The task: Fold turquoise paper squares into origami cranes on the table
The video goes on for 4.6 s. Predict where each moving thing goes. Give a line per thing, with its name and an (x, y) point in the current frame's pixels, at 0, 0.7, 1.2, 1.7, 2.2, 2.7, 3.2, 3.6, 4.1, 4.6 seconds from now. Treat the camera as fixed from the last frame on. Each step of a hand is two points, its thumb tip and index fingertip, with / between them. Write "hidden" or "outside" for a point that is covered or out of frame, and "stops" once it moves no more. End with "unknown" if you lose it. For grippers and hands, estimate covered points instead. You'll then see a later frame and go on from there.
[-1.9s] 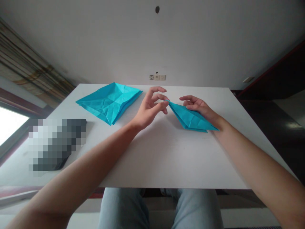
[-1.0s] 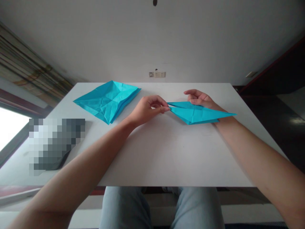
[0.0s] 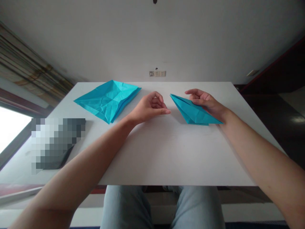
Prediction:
partly folded turquoise paper crane: (194, 113) (186, 115) (183, 111) (169, 126) (162, 134) (162, 134) (164, 135) (164, 139) (170, 124) (174, 96)
left hand: (172, 113)/(162, 104) (170, 92)/(166, 102) (172, 96)/(164, 99) (171, 96)/(166, 105) (181, 110)/(173, 117) (180, 108)/(171, 115) (184, 109)/(173, 115) (180, 113)/(174, 117) (179, 103)/(169, 109) (173, 96)/(166, 96)
right hand: (190, 102)/(186, 94) (182, 101)/(186, 94) (183, 99)/(186, 92) (181, 99)/(176, 98) (176, 110)/(175, 108) (175, 109)/(179, 106) (180, 100)/(177, 108) (174, 111)/(180, 111) (185, 93)/(182, 100) (179, 99)/(182, 102)

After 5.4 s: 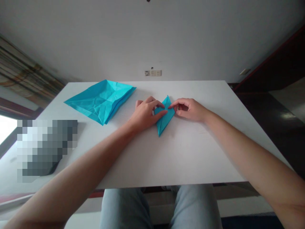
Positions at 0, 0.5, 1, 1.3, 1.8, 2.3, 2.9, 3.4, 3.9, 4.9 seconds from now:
partly folded turquoise paper crane: (164, 118) (164, 115) (164, 112) (167, 115) (166, 113) (166, 113) (167, 114) (167, 115) (169, 113) (169, 108)
left hand: (165, 112)/(164, 108) (167, 118)/(169, 109) (164, 115)/(164, 102) (165, 113)/(166, 107) (163, 114)/(164, 107) (163, 114)/(165, 105) (164, 114)/(165, 111) (167, 118)/(166, 113) (165, 116)/(164, 113) (165, 113)/(161, 106)
right hand: (173, 114)/(169, 110) (171, 116)/(173, 114) (168, 112)/(165, 101) (169, 112)/(166, 103) (170, 111)/(170, 105) (171, 112)/(168, 108) (170, 113)/(168, 108) (170, 113)/(168, 109) (171, 114)/(174, 109) (172, 111)/(175, 107)

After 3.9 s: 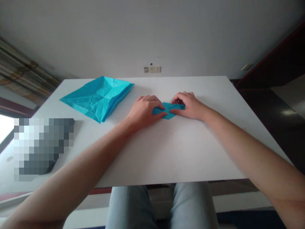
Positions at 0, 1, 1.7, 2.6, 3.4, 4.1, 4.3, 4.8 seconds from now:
partly folded turquoise paper crane: (168, 110) (168, 105) (166, 103) (169, 112) (167, 108) stops
left hand: (164, 113)/(164, 110) (164, 110)/(160, 102) (158, 103)/(160, 103) (166, 120)/(166, 117) (163, 111)/(163, 108) (163, 110)/(165, 108) (162, 110)/(163, 108) (160, 108)/(154, 96)
right hand: (170, 111)/(173, 105) (171, 107)/(174, 104) (172, 105)/(173, 107) (172, 120)/(173, 117) (170, 113)/(169, 108) (170, 113)/(170, 112) (170, 113)/(170, 112) (168, 110)/(169, 107)

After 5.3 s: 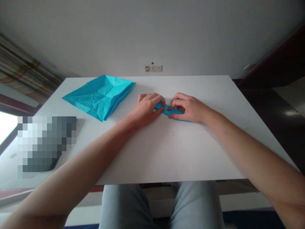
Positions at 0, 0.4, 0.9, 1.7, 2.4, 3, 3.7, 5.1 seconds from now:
partly folded turquoise paper crane: (168, 111) (170, 111) (169, 112) (169, 111) (169, 84) (175, 93) (176, 94) (172, 104)
left hand: (162, 107)/(164, 107) (167, 114)/(165, 110) (165, 111)/(166, 110) (164, 107)/(165, 107) (172, 100)/(164, 99) (171, 103)/(167, 102) (171, 102)/(168, 93) (170, 100)/(168, 94)
right hand: (169, 118)/(169, 113) (173, 115)/(170, 113) (174, 109)/(171, 110) (171, 109)/(173, 110) (177, 90)/(179, 92) (169, 110)/(166, 102) (169, 102)/(168, 106) (173, 99)/(171, 94)

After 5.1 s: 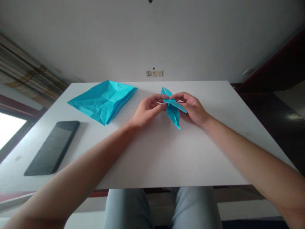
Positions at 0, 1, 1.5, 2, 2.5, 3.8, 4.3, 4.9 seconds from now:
partly folded turquoise paper crane: (173, 108) (169, 101) (170, 90) (169, 92) (170, 96) (169, 116) (171, 122) (177, 124)
left hand: (170, 105)/(168, 99) (171, 107)/(169, 96) (172, 108)/(171, 100) (169, 103)/(160, 95) (169, 104)/(162, 93) (168, 107)/(164, 108) (169, 104)/(171, 99) (168, 109)/(168, 100)
right hand: (174, 104)/(171, 99) (171, 105)/(170, 95) (178, 100)/(173, 100) (173, 103)/(177, 92) (171, 109)/(178, 90) (170, 109)/(172, 107) (168, 114)/(172, 114) (169, 117)/(175, 116)

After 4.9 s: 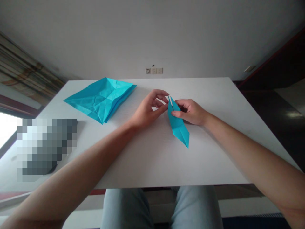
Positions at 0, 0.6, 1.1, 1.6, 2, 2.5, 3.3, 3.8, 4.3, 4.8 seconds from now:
partly folded turquoise paper crane: (177, 123) (180, 123) (180, 126) (183, 127) (182, 120) (185, 120) (175, 119) (166, 122) (165, 124) (164, 125)
left hand: (168, 107)/(167, 97) (169, 110)/(166, 100) (170, 112)/(167, 103) (170, 110)/(168, 108) (167, 104)/(165, 101) (169, 106)/(166, 104) (170, 99)/(163, 107) (170, 99)/(164, 107) (172, 101)/(166, 108) (173, 105)/(168, 109)
right hand: (168, 115)/(175, 114) (169, 114)/(176, 115) (169, 117)/(173, 117) (169, 115)/(175, 115) (170, 114)/(171, 113) (171, 114)/(175, 112) (169, 111)/(174, 100) (168, 115)/(173, 104) (168, 111)/(173, 105) (169, 115)/(175, 100)

